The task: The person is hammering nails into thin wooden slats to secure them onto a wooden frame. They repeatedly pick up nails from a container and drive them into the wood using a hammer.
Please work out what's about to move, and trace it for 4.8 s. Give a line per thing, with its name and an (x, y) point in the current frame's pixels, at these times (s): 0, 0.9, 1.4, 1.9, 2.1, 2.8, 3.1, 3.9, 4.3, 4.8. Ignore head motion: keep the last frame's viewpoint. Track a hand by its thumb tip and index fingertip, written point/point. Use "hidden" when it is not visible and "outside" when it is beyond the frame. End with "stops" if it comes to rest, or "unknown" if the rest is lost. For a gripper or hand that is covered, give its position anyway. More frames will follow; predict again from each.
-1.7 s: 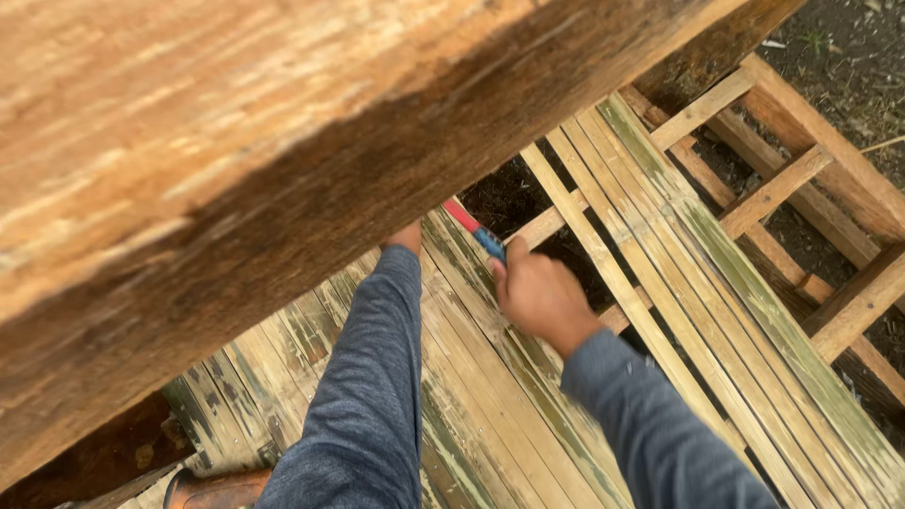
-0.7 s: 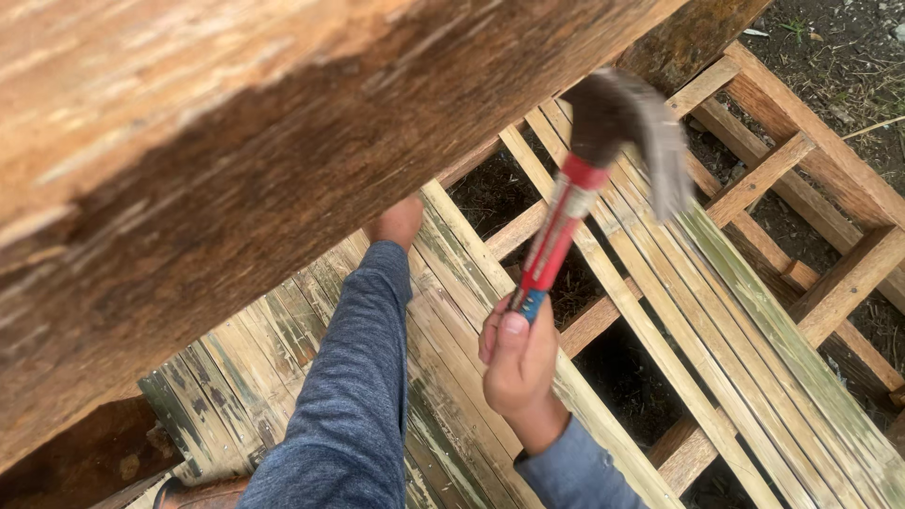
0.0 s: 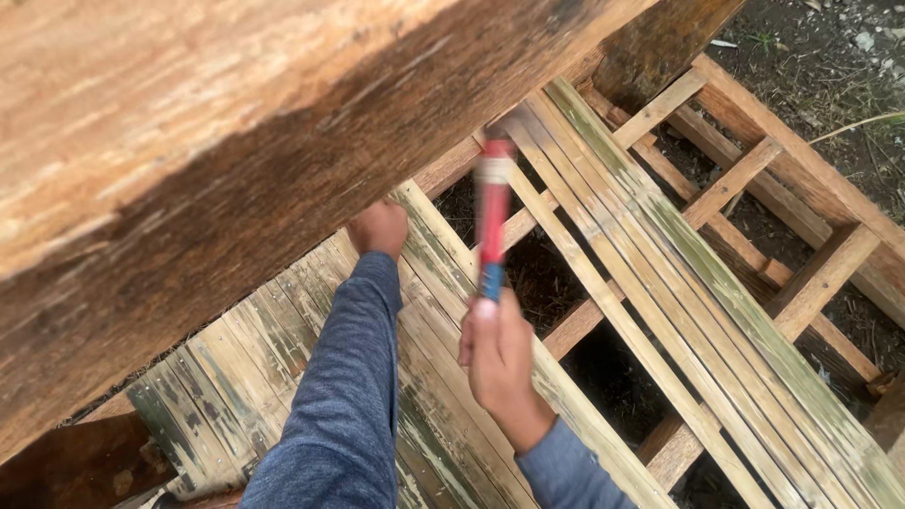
claw hammer with red and blue handle: (492, 212) (474, 234) (442, 243) outside outside outside outside outside outside outside
left hand: (385, 193)/(368, 174) (371, 205)/(366, 189) (375, 206)/(370, 178) (486, 364)/(494, 347) outside outside outside outside outside outside
right hand: (481, 301)/(471, 314) (460, 299)/(470, 295) (469, 311)/(481, 330) outside outside outside outside outside outside outside

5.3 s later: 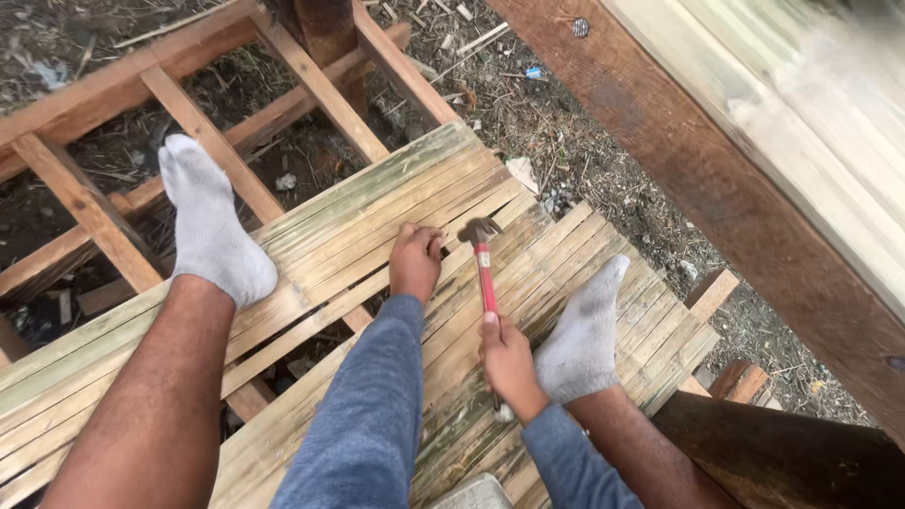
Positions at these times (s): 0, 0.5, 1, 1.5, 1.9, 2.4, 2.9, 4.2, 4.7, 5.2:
claw hammer with red and blue handle: (486, 280) (510, 357) (515, 362) (533, 349) (521, 324) (544, 287) (501, 279) (482, 351) (385, 341) (398, 343)
long thin bamboo slat: (233, 378) (236, 345) (245, 376) (244, 369) (248, 384) (244, 398) (248, 399) outside stops
left hand: (433, 236)/(432, 227) (359, 306)/(349, 287) (354, 318)/(330, 310) (360, 308)/(340, 317) (364, 309)/(344, 321) (362, 319)/(341, 330) (368, 323)/(345, 331) outside (320, 375)/(320, 361) (328, 311)/(330, 303)
right hand: (489, 311)/(484, 334) (517, 410)/(512, 418) (522, 408)/(515, 413) (530, 416)/(519, 410) (517, 387)/(515, 390) (509, 345)/(516, 341) (506, 336)/(515, 345) (483, 410)/(485, 424) (414, 399)/(434, 398) (422, 407)/(441, 407)

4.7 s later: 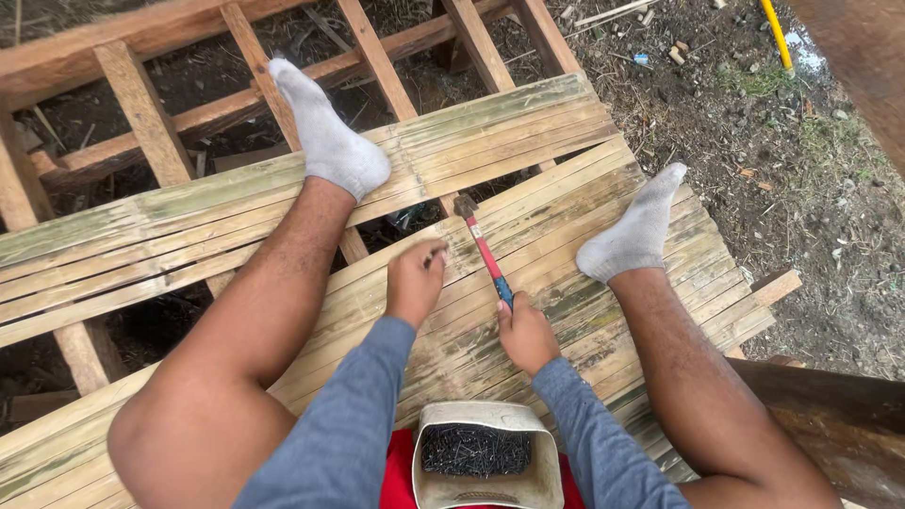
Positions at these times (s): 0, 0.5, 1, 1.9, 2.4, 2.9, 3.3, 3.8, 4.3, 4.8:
claw hammer with red and blue handle: (485, 254) (494, 260) (490, 259) (484, 256) (501, 244) (521, 272) (481, 291) (453, 285) (391, 267) (381, 311)
left hand: (444, 256)/(445, 246) (448, 218)/(450, 213) (451, 221)/(451, 218) (431, 222)/(430, 211) (501, 427)/(508, 427) (491, 430)/(488, 430) (507, 443)/(502, 445) (486, 457)/(487, 441) (453, 466)/(458, 455) (443, 474)/(456, 464)
right hand: (500, 304)/(513, 310) (507, 311)/(519, 318) (504, 316)/(507, 323) (510, 310)/(516, 321) (519, 299)/(523, 311) (532, 321)/(531, 335) (507, 336)/(508, 353) (477, 326)/(483, 347) (431, 307)/(452, 301) (436, 315)/(451, 303)

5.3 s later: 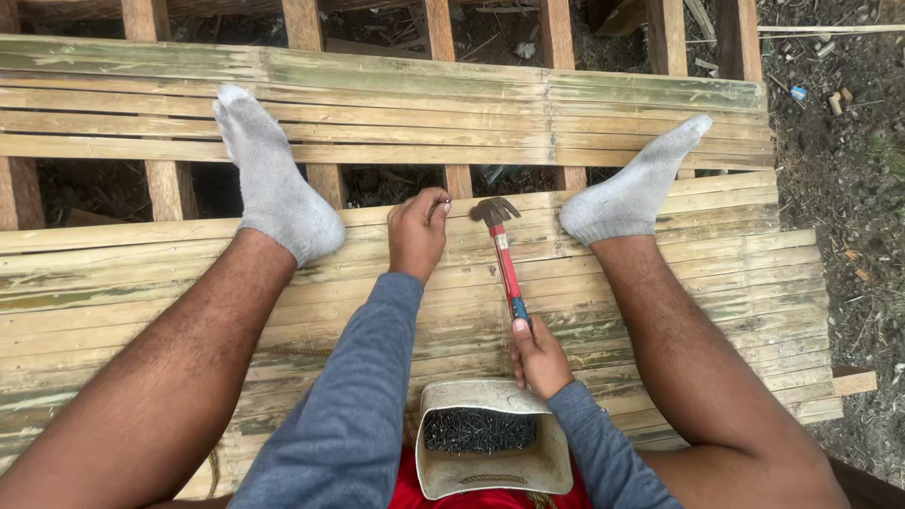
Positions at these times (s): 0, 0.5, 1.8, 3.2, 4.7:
claw hammer with red and blue handle: (508, 269) (495, 256) (540, 268) (425, 293) (416, 257)
left hand: (446, 211)/(445, 205) (454, 213)/(450, 206) (457, 250)/(453, 233) (442, 424)/(442, 428) (351, 217)/(348, 210)
right hand: (518, 323)/(515, 338) (512, 314)/(517, 323) (543, 314)/(536, 319) (456, 341)/(473, 342) (442, 308)/(454, 321)

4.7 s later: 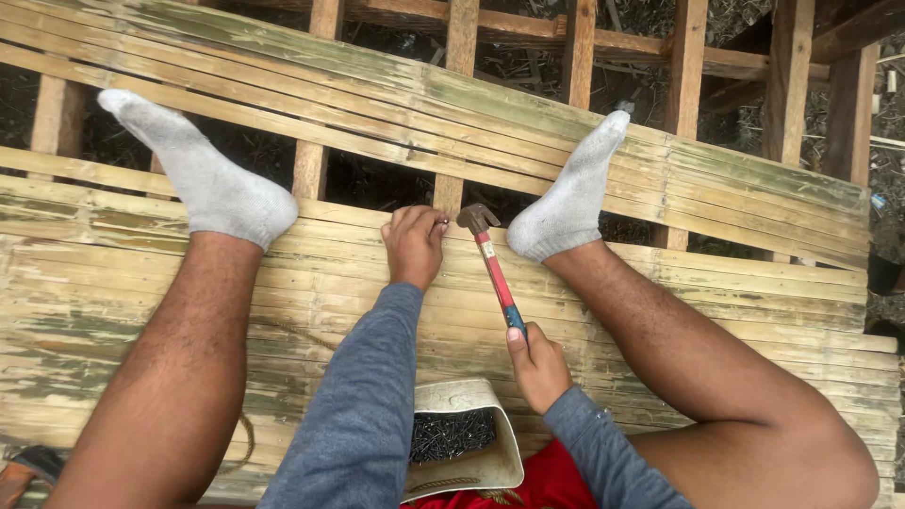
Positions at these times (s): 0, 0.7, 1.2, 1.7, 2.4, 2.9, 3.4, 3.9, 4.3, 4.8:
claw hammer with red and blue handle: (496, 276) (575, 316) (535, 285) (542, 299) (522, 281) (381, 222) (394, 213) (389, 219) (403, 235) (392, 235)
left hand: (442, 225)/(442, 219) (441, 241)/(435, 210) (484, 460)/(475, 459) (466, 431)/(465, 434) (516, 485)/(528, 470) (291, 259)/(288, 240) (340, 184)/(339, 178) (342, 183)/(342, 179) (306, 175)/(303, 186) (296, 166)/(289, 194)
right hand: (513, 331)/(520, 346) (532, 353)/(526, 346) (526, 344)/(529, 346) (544, 356)/(542, 343) (535, 342)/(539, 351) (411, 285)/(423, 308) (417, 280)/(413, 300) (396, 283)/(400, 300) (422, 291)/(422, 314) (408, 296)/(408, 314)

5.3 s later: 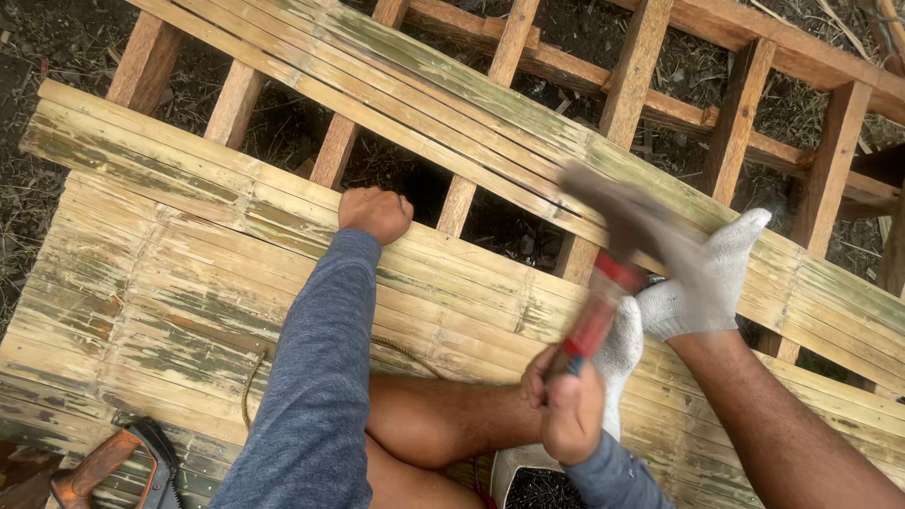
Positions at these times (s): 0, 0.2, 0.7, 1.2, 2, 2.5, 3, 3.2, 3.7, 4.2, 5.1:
claw hammer with red and blue handle: (598, 308) (506, 293) (482, 293) (531, 329) (473, 256) (383, 217) (379, 201) (437, 207) (533, 236) (570, 303) (412, 276)
left hand: (406, 195)/(388, 223) (405, 199)/(387, 228) (402, 208)/(387, 224) outside (489, 445)/(495, 418) (322, 165)/(322, 156) (320, 166)/(317, 152) (298, 173)/(291, 160) (295, 176)/(294, 168) (294, 180)/(293, 170) (296, 225)/(260, 200)
right hand: (565, 383)/(542, 377) (527, 353)/(529, 364) (502, 342)/(512, 360) (554, 386)/(547, 411) (501, 328)/(499, 353) (411, 274)/(426, 293) (404, 267)/(417, 292) (436, 305)/(434, 314) (438, 315)/(428, 311) (455, 321)/(432, 309) (446, 329)/(462, 343)

